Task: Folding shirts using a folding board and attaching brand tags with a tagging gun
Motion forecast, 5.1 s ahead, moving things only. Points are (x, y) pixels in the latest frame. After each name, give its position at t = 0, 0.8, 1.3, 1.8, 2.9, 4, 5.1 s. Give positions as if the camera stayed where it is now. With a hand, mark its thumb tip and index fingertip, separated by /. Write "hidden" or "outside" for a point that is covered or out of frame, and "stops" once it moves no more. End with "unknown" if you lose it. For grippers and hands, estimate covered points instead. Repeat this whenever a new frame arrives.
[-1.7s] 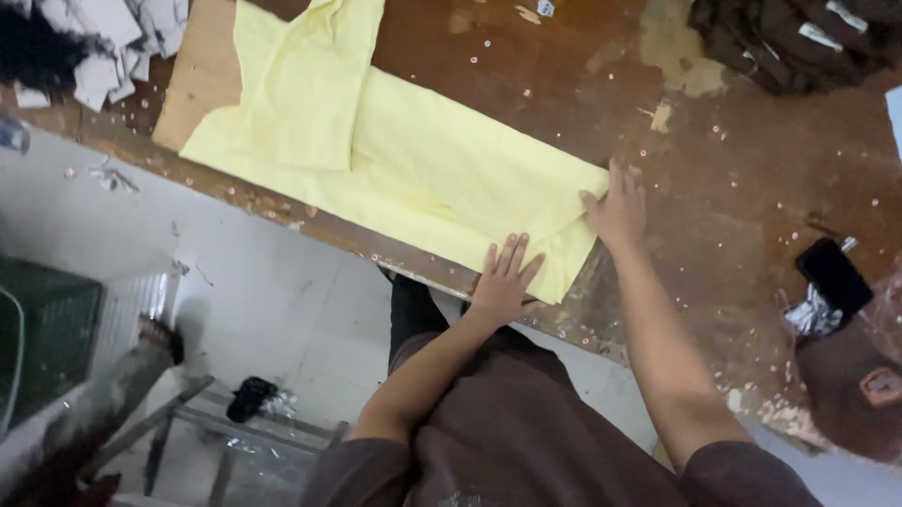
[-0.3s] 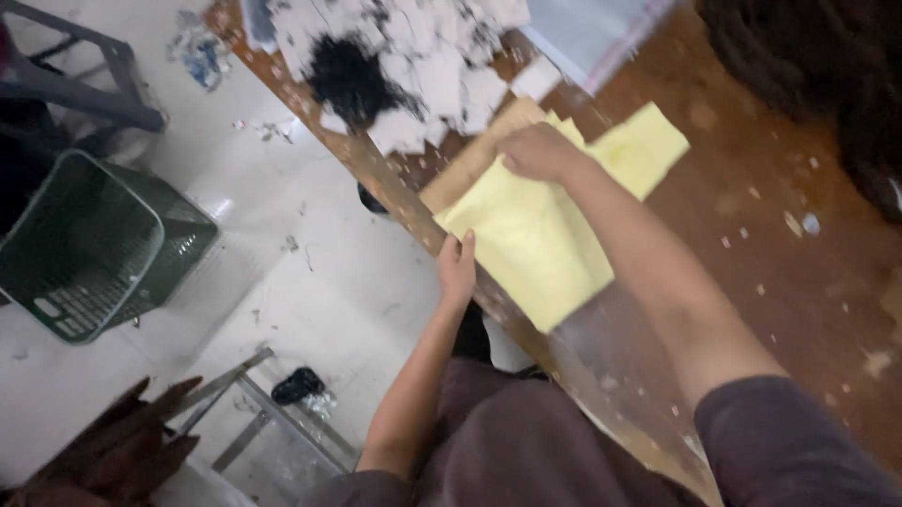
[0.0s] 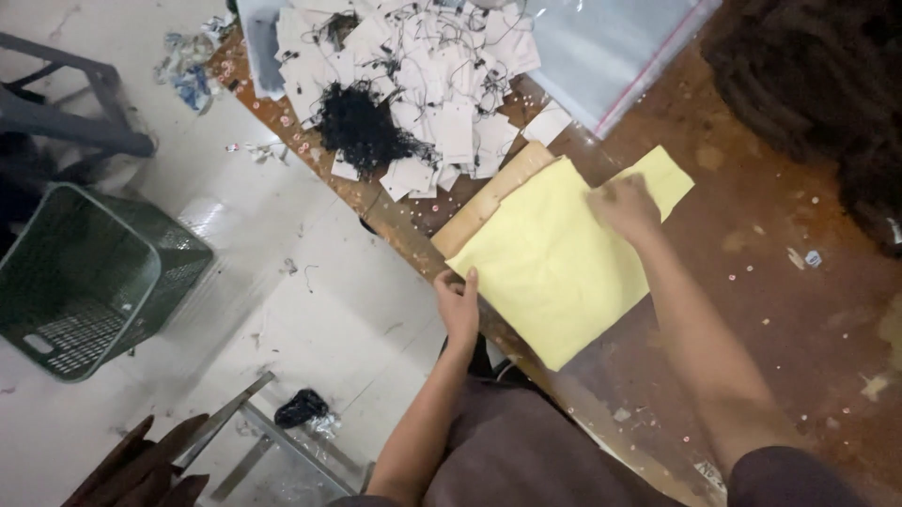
yellow polo shirt: (557, 261) (603, 306) (621, 300) (619, 293) (638, 202) (645, 240) (645, 240)
wooden folding board: (489, 201) (582, 291) (629, 336) (775, 398) stops
white brand tag: (547, 124) (547, 124) (547, 124) (547, 124) (548, 128) (554, 285) (577, 269)
left hand: (472, 271)/(455, 273) (550, 385)/(549, 370) (566, 370)/(550, 354) (559, 336)/(550, 333) (555, 112)/(544, 113) (565, 289)/(566, 274) (594, 319)/(602, 321)
right hand: (579, 193)/(602, 180) (647, 333)/(647, 321) (644, 383)/(641, 385) (746, 395)/(787, 398) (591, 226)/(618, 209) (704, 326)/(706, 341) (615, 300)/(609, 308)

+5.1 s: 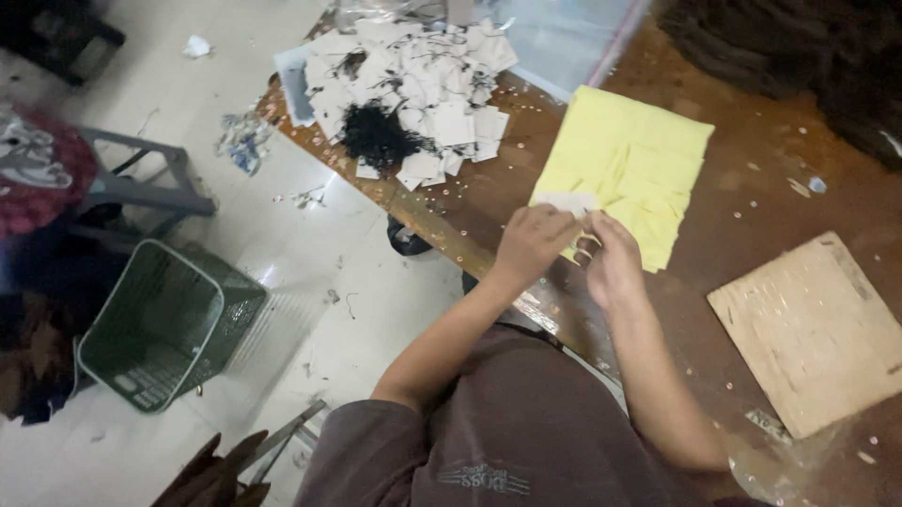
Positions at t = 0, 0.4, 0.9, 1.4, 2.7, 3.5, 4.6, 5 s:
yellow polo shirt: (623, 172) (623, 172) (613, 185) (610, 207) (610, 220) (610, 213) (639, 170) (638, 193)
white brand tag: (564, 204) (616, 252) (669, 301) (641, 303) (596, 325) (587, 317) (609, 187) (608, 211)
left hand: (575, 228)/(581, 226) (596, 278)/(597, 279) (583, 280)/(594, 272) (593, 280)/(608, 278) (589, 267)/(598, 236) (595, 286)/(612, 254) (558, 231)/(563, 218) (561, 260)/(563, 237)
right hand: (594, 214)/(590, 221) (643, 254)/(634, 264) (627, 282)/(626, 284) (592, 291)/(591, 291) (603, 304)/(605, 301) (600, 287)/(600, 283) (620, 251)/(631, 229) (620, 282)/(634, 257)

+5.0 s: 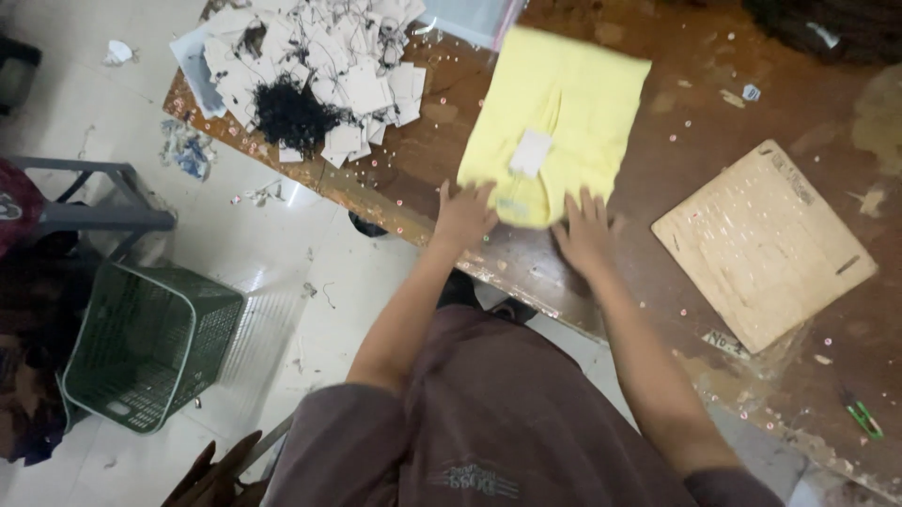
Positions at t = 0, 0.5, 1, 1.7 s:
yellow polo shirt: (554, 127) (565, 174) (805, 65) outside
white brand tag: (530, 152) (545, 198) (779, 105) outside
left hand: (494, 211)/(494, 187) (533, 201)/(488, 187) (766, 105)/(734, 74) (717, 78)/(724, 74)
right hand: (553, 224)/(566, 196) (597, 193)/(609, 197) (828, 102)/(860, 105) (793, 57)/(811, 43)

